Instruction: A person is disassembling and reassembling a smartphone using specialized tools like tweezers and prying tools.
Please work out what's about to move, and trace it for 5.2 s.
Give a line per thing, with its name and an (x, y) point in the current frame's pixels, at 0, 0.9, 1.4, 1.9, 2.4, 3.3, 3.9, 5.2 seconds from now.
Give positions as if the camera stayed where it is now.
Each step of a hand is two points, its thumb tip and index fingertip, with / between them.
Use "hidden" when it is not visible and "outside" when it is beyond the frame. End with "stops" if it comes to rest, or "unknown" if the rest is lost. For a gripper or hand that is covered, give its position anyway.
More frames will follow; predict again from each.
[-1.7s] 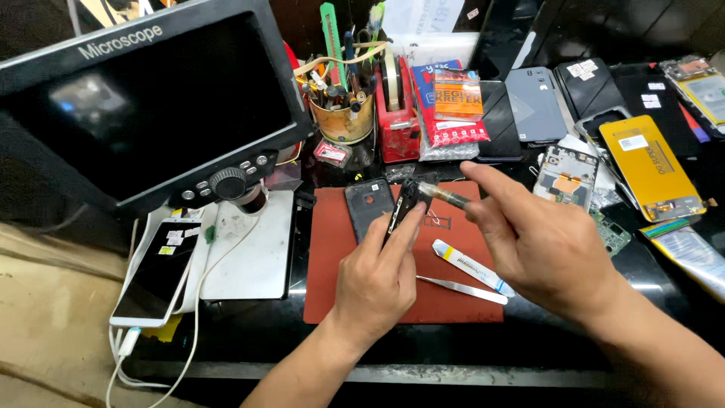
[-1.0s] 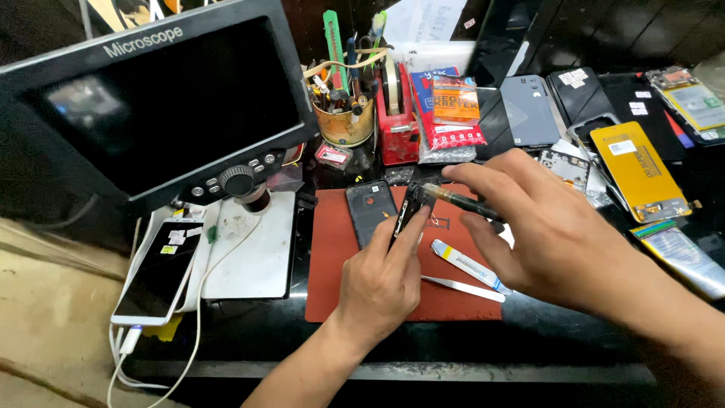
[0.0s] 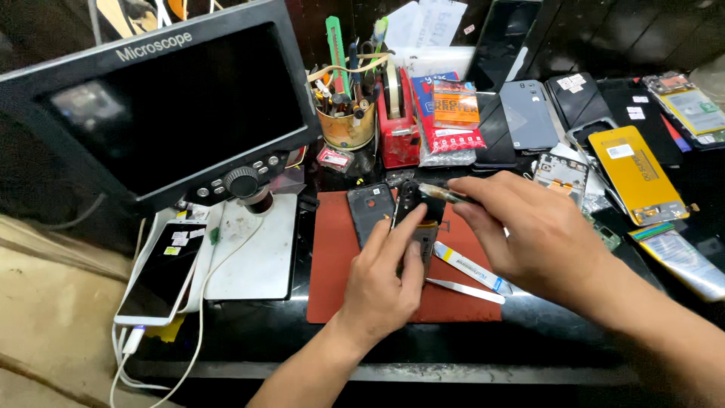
black-handled blade prying tool: (464, 203) (464, 242) (461, 244) (461, 247) (468, 242) (473, 232) stops
left hand: (411, 245)/(420, 207) (419, 241)/(419, 232) (409, 233)/(416, 233) (408, 232)/(420, 230) (407, 234)/(419, 225) (399, 246)/(421, 243) (400, 248)/(423, 241) (402, 250)/(427, 239)
right hand: (460, 210)/(454, 188) (469, 237)/(454, 229) (474, 237)/(456, 228) (474, 239)/(456, 229) (474, 237)/(463, 227) (472, 234)/(472, 231) (467, 237)/(471, 231) (461, 237)/(458, 211)

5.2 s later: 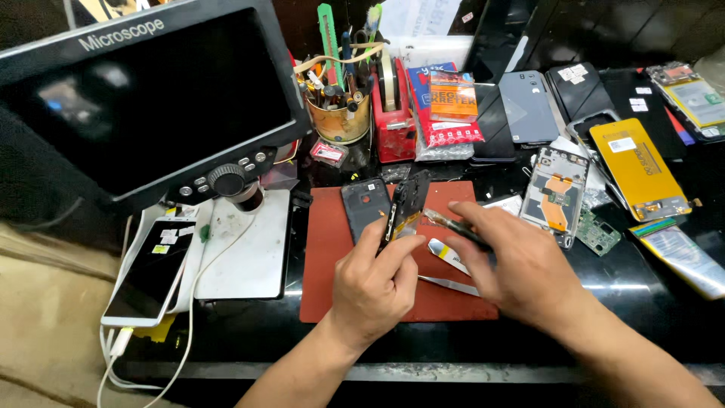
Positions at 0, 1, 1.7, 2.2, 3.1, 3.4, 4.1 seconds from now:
black-handled blade prying tool: (464, 231) (462, 237) (457, 248) (461, 250) (440, 244) (440, 244) (467, 212)
left hand: (395, 249)/(421, 239) (410, 239)/(418, 232) (400, 233)/(407, 232) (403, 234)/(410, 232) (399, 251)/(419, 239) (398, 249)/(418, 239) (398, 249)/(425, 239)
right hand: (455, 236)/(452, 209) (466, 238)/(459, 231) (465, 247)/(459, 242) (457, 251)/(457, 245) (442, 252)/(438, 248) (442, 250)/(437, 247) (473, 217)/(469, 216)

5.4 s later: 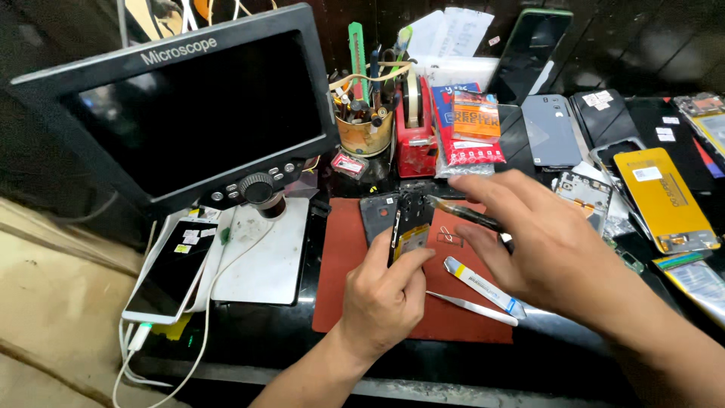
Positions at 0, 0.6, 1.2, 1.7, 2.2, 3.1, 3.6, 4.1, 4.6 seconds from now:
black-handled blade prying tool: (470, 215) (473, 215) (469, 250) (463, 264) (463, 265) (467, 266) (445, 260) (436, 254) (437, 254)
left hand: (405, 261)/(431, 249) (408, 264)/(433, 252) (407, 249)/(422, 236) (414, 250)/(420, 247) (407, 246)/(413, 249) (405, 255)/(424, 242) (405, 265)/(426, 243) (400, 263)/(424, 239) (396, 264)/(420, 242)
right hand: (470, 220)/(460, 184) (462, 226)/(462, 195) (471, 259)/(465, 239) (463, 274)/(458, 258) (463, 273)/(460, 259) (469, 273)/(465, 261) (444, 267)/(438, 255) (447, 273)/(430, 229) (441, 264)/(426, 226)

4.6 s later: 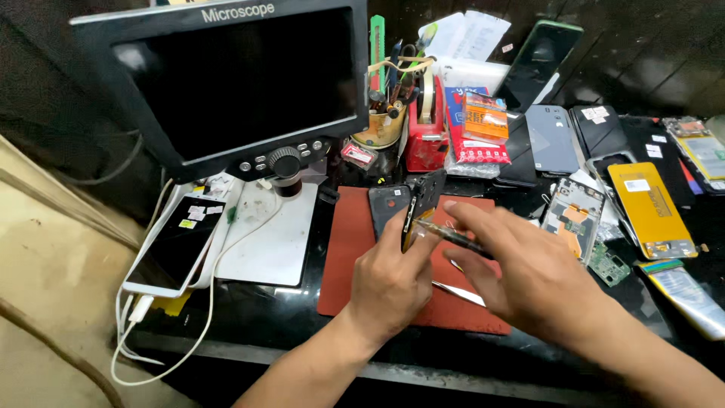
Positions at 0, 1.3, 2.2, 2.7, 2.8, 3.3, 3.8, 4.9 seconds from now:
black-handled blade prying tool: (458, 239) (477, 248) (485, 259) (494, 255) (502, 250) (479, 223) (478, 221) (469, 222)
left hand: (413, 249)/(438, 229) (432, 236)/(438, 230) (435, 234)/(439, 232) (436, 236)/(445, 223) (431, 237)/(447, 223) (430, 243)/(454, 228) (424, 249)/(455, 232) (423, 246)/(448, 237)
right hand: (460, 249)/(450, 211) (471, 255)/(470, 238) (480, 265)/(480, 251) (490, 264)/(493, 252) (491, 258)/(502, 248) (479, 231)/(483, 224) (476, 231)/(475, 193) (467, 238)/(463, 201)

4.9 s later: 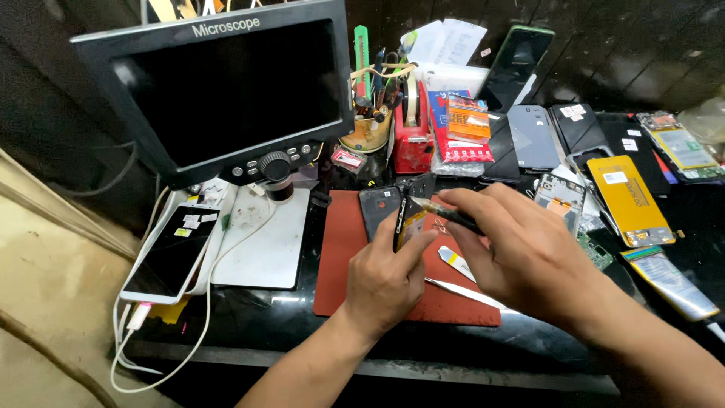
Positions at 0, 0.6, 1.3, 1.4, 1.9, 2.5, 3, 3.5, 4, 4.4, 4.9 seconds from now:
opened black smartphone with exposed yellow-edged battery: (412, 220) (411, 224) (415, 221) (415, 220) (414, 221) (414, 221) (421, 222) (425, 221) (424, 221) (420, 221) (429, 225)
black-handled blade prying tool: (451, 215) (463, 248) (470, 256) (469, 255) (469, 257) (473, 255) (497, 208) (497, 201) (499, 197) (491, 192) (506, 200)
left hand: (410, 242)/(434, 232) (418, 233)/(425, 225) (417, 229)/(423, 238) (418, 229)/(423, 237) (419, 231)/(423, 236) (418, 229)/(425, 233) (414, 247)/(443, 236) (418, 248)/(445, 238) (418, 249)/(447, 239) (417, 249)/(441, 241) (428, 251)/(452, 247)
right hand: (450, 231)/(443, 195) (465, 256)/(462, 242) (469, 262)/(469, 251) (469, 261)/(468, 250) (469, 262)/(467, 251) (473, 260)/(472, 250) (500, 214)/(497, 200) (500, 206)/(494, 188) (491, 205)/(493, 164) (494, 195)/(484, 166) (490, 199)/(483, 165)

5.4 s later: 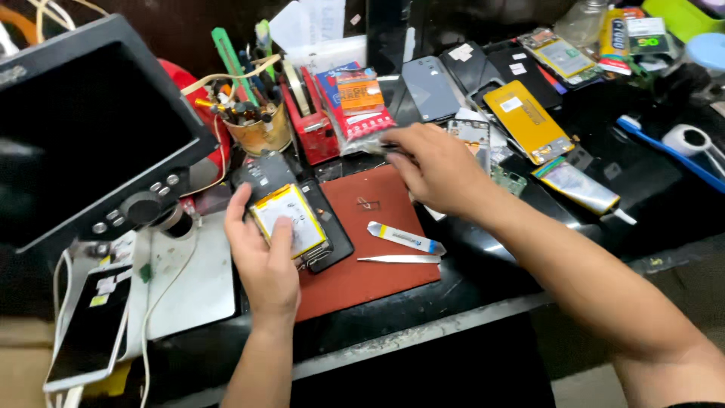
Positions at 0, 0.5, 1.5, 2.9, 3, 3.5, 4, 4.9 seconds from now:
opened black smartphone with exposed yellow-edged battery: (283, 211) (270, 208) (315, 217) (343, 215) (343, 216) (343, 232) (346, 243) (348, 246)
black-handled blade prying tool: (397, 147) (399, 193) (375, 205) hidden hidden hidden hidden hidden
left hand: (288, 221)/(253, 189) (243, 212)/(233, 187) (310, 221)/(276, 196) (351, 233)/(314, 205) (352, 234)/(316, 206) (336, 231)/(314, 206) (340, 231)/(322, 219) (342, 236)/(323, 222)
right hand: (391, 158)/(381, 141) (393, 196)/(392, 182) (358, 179)/(362, 181) (344, 197)/(347, 204) (345, 198)/(350, 205) (344, 208)/(361, 186) (348, 213)/(337, 193) (350, 216)/(340, 207)

